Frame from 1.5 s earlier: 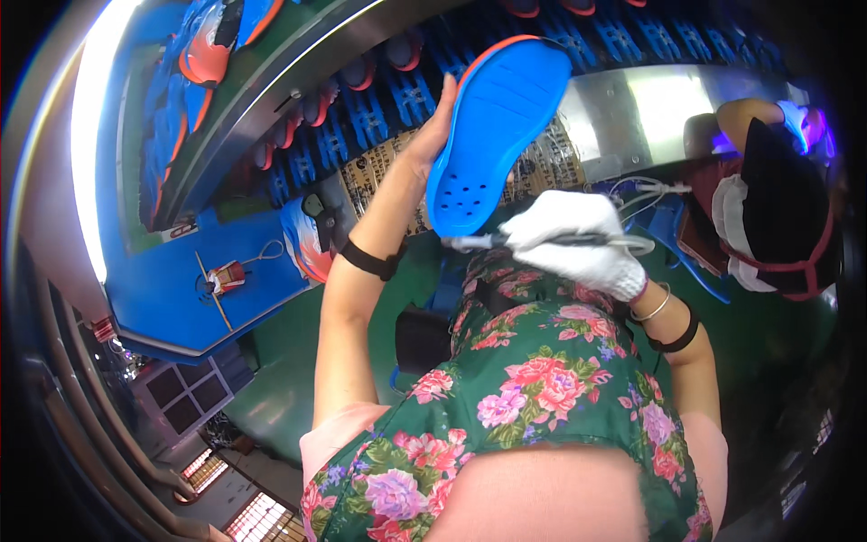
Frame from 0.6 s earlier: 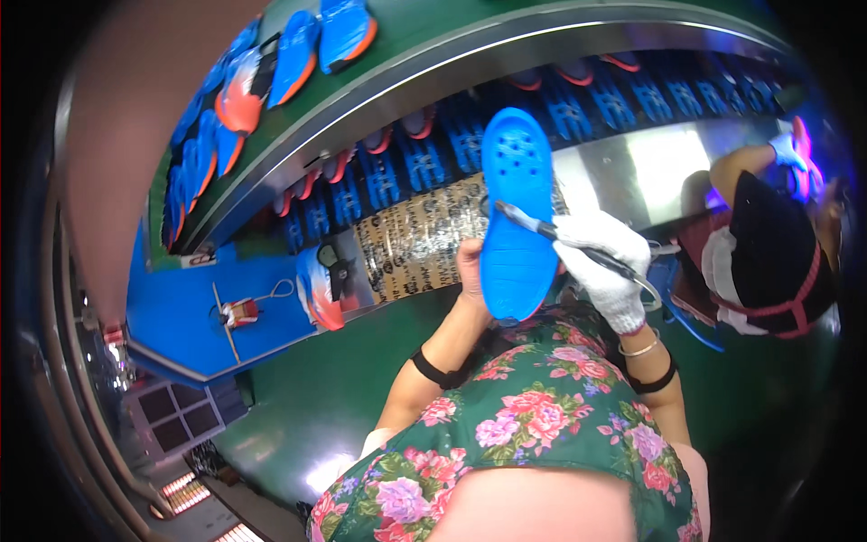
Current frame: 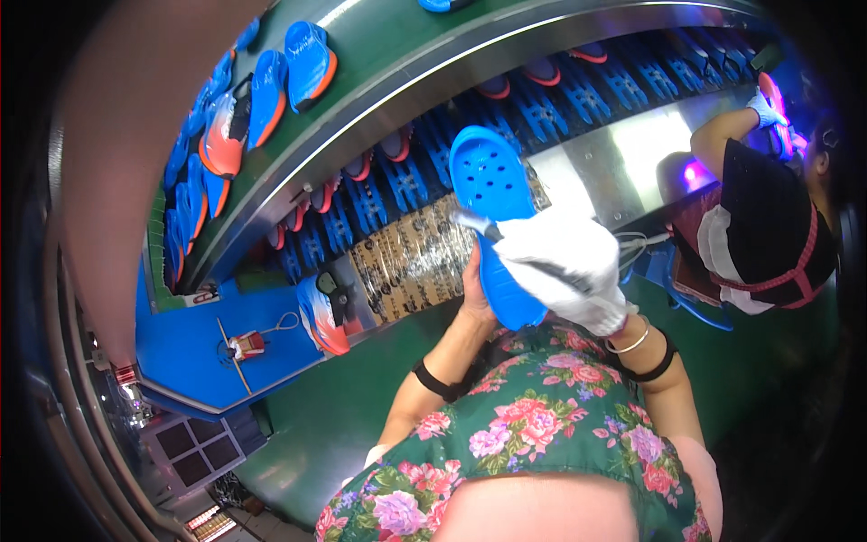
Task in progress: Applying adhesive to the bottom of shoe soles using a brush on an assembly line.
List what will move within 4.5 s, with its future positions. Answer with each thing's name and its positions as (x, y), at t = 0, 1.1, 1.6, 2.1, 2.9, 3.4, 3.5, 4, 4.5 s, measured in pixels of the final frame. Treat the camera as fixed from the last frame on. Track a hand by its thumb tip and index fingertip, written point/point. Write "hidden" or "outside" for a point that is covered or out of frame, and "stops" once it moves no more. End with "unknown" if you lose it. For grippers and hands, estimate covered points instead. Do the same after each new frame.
blue shoe sole with orange trim: (499, 224) (468, 190) (483, 177) (502, 178) (531, 175) (543, 208) (534, 189) outside outside
glue brush with feed tube: (512, 241) (526, 260) (514, 288) (515, 311) (531, 262) (610, 159) (582, 229) (634, 241) (623, 225)
left hand: (467, 242)/(517, 220) (424, 200)/(499, 176) (429, 186)/(507, 174) (448, 172)/(514, 166) (470, 171)/(515, 178) (493, 199)/(555, 205) (487, 184)/(547, 187) outside outside
right hand: (518, 266)/(509, 249) (529, 274)/(526, 262) (519, 310)/(511, 300) (524, 326)/(516, 318) (539, 279)/(539, 270) (597, 195)/(597, 178) (573, 240)/(574, 220) (633, 250)/(639, 238) (621, 230)/(618, 217)

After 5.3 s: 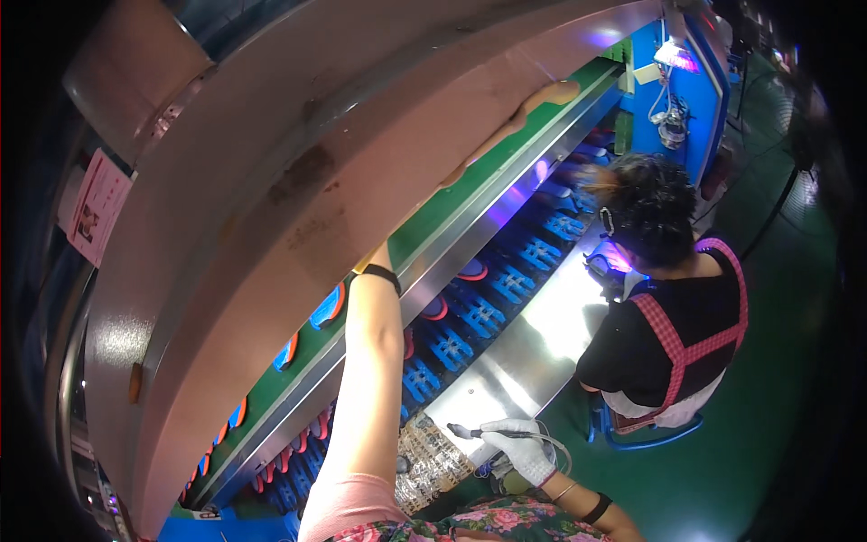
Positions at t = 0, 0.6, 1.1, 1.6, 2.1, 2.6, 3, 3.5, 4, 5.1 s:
blue shoe sole with orange trim: hidden (358, 376) (393, 481) (385, 475) (390, 485) (377, 490) (356, 485) (343, 476) (343, 474) (392, 472)
glue brush with feed tube: (489, 434) (465, 441) (401, 460) (368, 458) (360, 476) (360, 509) (361, 505) (374, 519) (390, 513) (397, 522)
left hand: (371, 198)/(358, 202) (349, 395)/(370, 359) (373, 485)/(399, 463) (343, 480)/(368, 454) (346, 483)/(391, 456) (330, 496)/(372, 463) (312, 491)/(357, 461) (306, 489)/(356, 466) (305, 484)/(345, 454) (347, 445)/(401, 451)
right hand: (487, 438)/(484, 431) (462, 444)/(458, 438) (412, 469)/(401, 459) (376, 470)/(366, 457) (373, 490)/(357, 484) (371, 518)/(361, 512) (372, 514)/(362, 506) (384, 529)/(370, 524) (395, 522)/(387, 515) (407, 532)/(396, 529)

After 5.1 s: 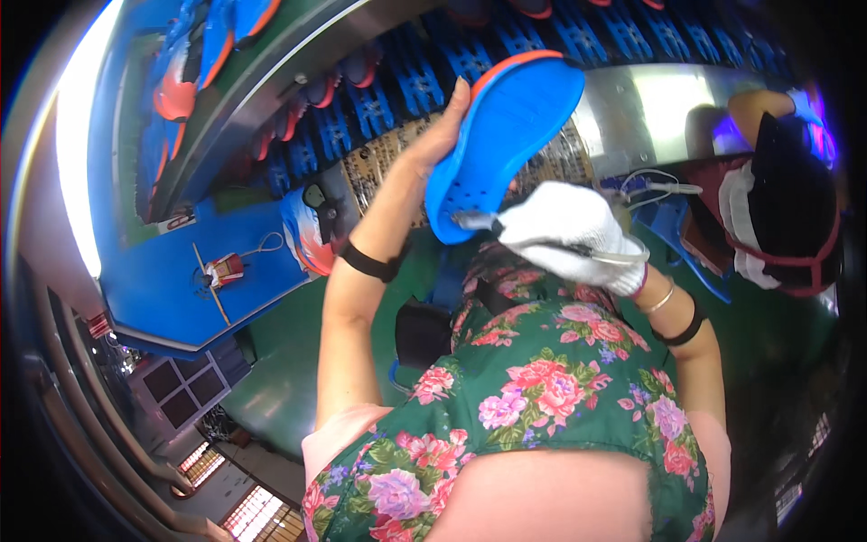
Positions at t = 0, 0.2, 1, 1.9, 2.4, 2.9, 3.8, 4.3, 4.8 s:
blue shoe sole with orange trim: (501, 142) (478, 144) (508, 133) (525, 130) (499, 101) (492, 82) (538, 86) (581, 103) (570, 83)
glue brush with feed tube: (515, 229) (545, 185) (569, 176) (540, 158) (558, 155) (542, 192) (554, 212) (558, 215) (544, 246)
left hand: (455, 75)/(516, 118) (437, 107)/(514, 120) (461, 159)/(535, 125) (482, 146)/(546, 125) (446, 119)/(525, 96) (423, 105)/(521, 81) (447, 103)/(548, 101) (473, 100)/(561, 105) (470, 84)/(563, 85)
right hand: (522, 253)/(514, 244) (552, 207)/(546, 185) (570, 196)/(571, 172) (549, 198)/(537, 171) (560, 179)/(561, 156) (541, 223)/(529, 209) (556, 232)/(555, 217) (567, 257)/(559, 238) (547, 259)/(546, 245)

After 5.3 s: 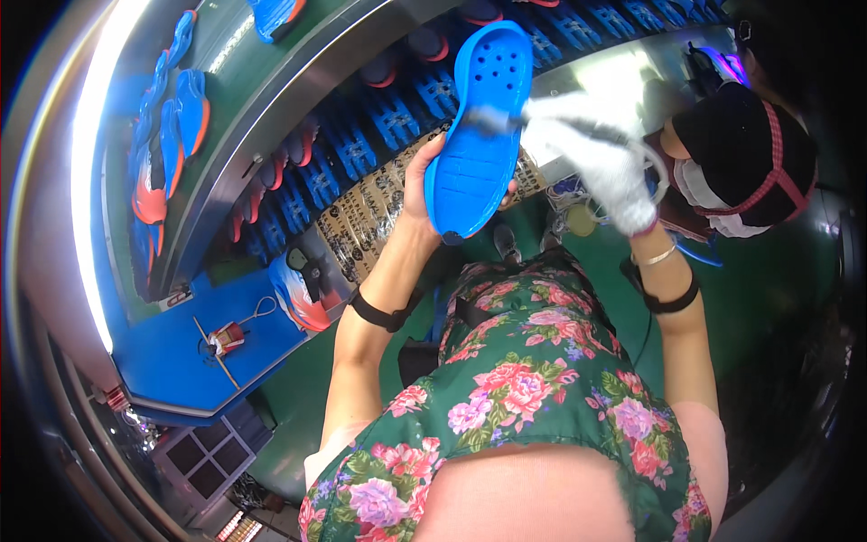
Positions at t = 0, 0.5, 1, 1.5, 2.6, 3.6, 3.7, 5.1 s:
blue shoe sole with orange trim: (480, 133) (492, 89) outside outside stops
blue shoe sole with orange trim: hidden hidden hidden hidden outside (462, 167) (460, 161) (403, 146)
glue brush with feed tube: (542, 125) (624, 147) (618, 147) (607, 123) (584, 113) (461, 92) (444, 111) (467, 213)
left hand: (432, 133)/(497, 130) (416, 110)/(504, 94) outside outside outside (388, 150)/(447, 113) (391, 148)/(450, 116) (339, 154)/(425, 112)
right hand: (541, 134)/(534, 115) (636, 164)/(633, 147) (617, 151)/(617, 143) (610, 128)/(603, 116) (586, 116)/(579, 109) (466, 133)/(449, 103) (457, 151)/(434, 123) (476, 227)/(464, 210)

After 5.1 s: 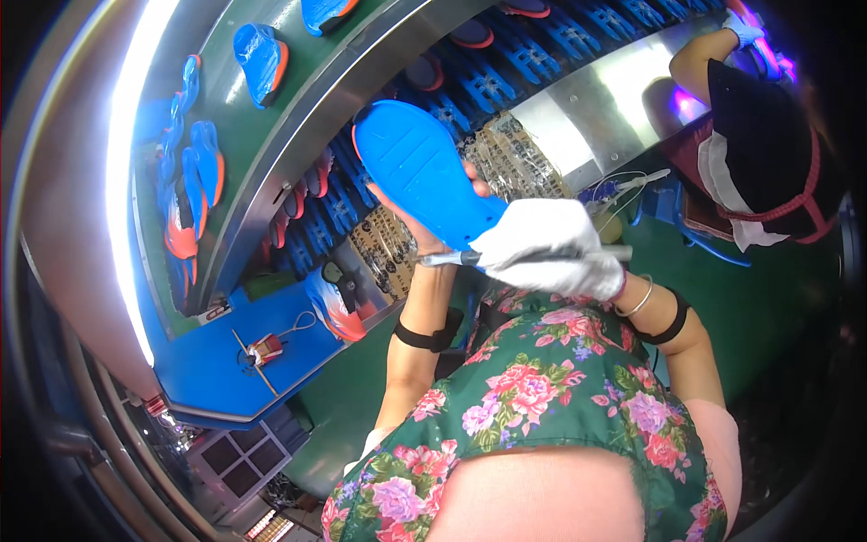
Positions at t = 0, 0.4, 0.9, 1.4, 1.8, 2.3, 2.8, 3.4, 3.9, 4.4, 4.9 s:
blue shoe sole with orange trim: (427, 180) (419, 177) (436, 166) (476, 171) (467, 177) (493, 190) (501, 183) (494, 195) (479, 161) (458, 144) (454, 143)
glue brush with feed tube: (490, 257) (507, 245) (505, 252) (504, 275) (530, 220) (539, 204) (542, 179) (525, 194) (527, 166) (521, 228) (541, 206)
left hand: (364, 189)/(446, 146) (359, 188)/(429, 138) (358, 157)/(445, 123) (399, 127)/(506, 133) (407, 141)/(494, 142) (462, 199)/(494, 187) (450, 202)/(515, 170) (469, 206)/(507, 179) (454, 173)/(505, 141) (434, 164)/(507, 123) (421, 159)/(500, 119)
right hand: (498, 269)/(488, 256) (510, 254)/(504, 247) (513, 277)/(498, 267) (518, 299)/(503, 292) (536, 229)/(527, 212) (542, 214)/(537, 200) (551, 202)/(546, 179) (537, 216)/(527, 192) (540, 197)/(531, 180) (534, 243)/(527, 231) (549, 230)/(545, 219)

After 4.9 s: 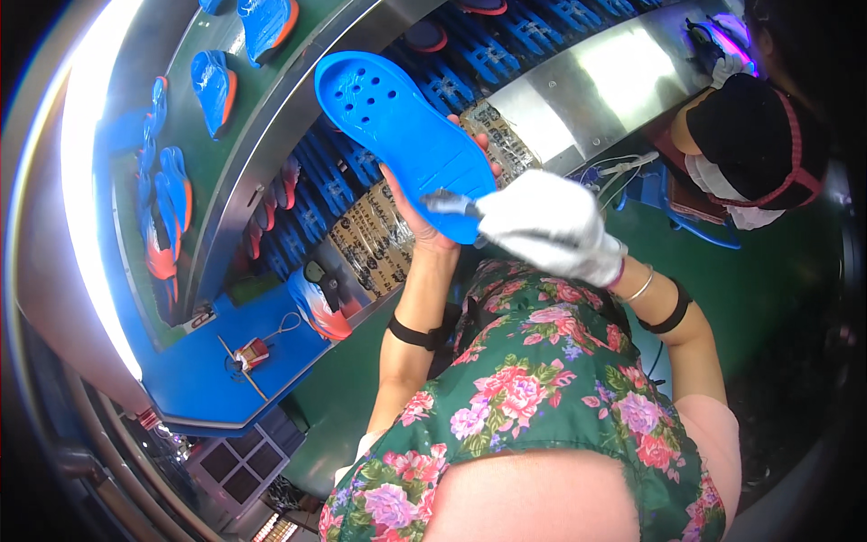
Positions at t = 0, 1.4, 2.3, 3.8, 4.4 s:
blue shoe sole with orange trim: (409, 145) (481, 116) (505, 105) outside outside
glue brush with feed tube: (488, 210) (495, 240) (568, 125) (618, 122) (635, 128)
left hand: (369, 168)/(450, 117) (397, 134)/(489, 114) (447, 111)/(524, 101) outside unknown
right hand: (499, 234)/(491, 224) (512, 260)/(503, 246) (570, 139)/(562, 118) (622, 130)/(616, 120) (639, 137)/(636, 125)

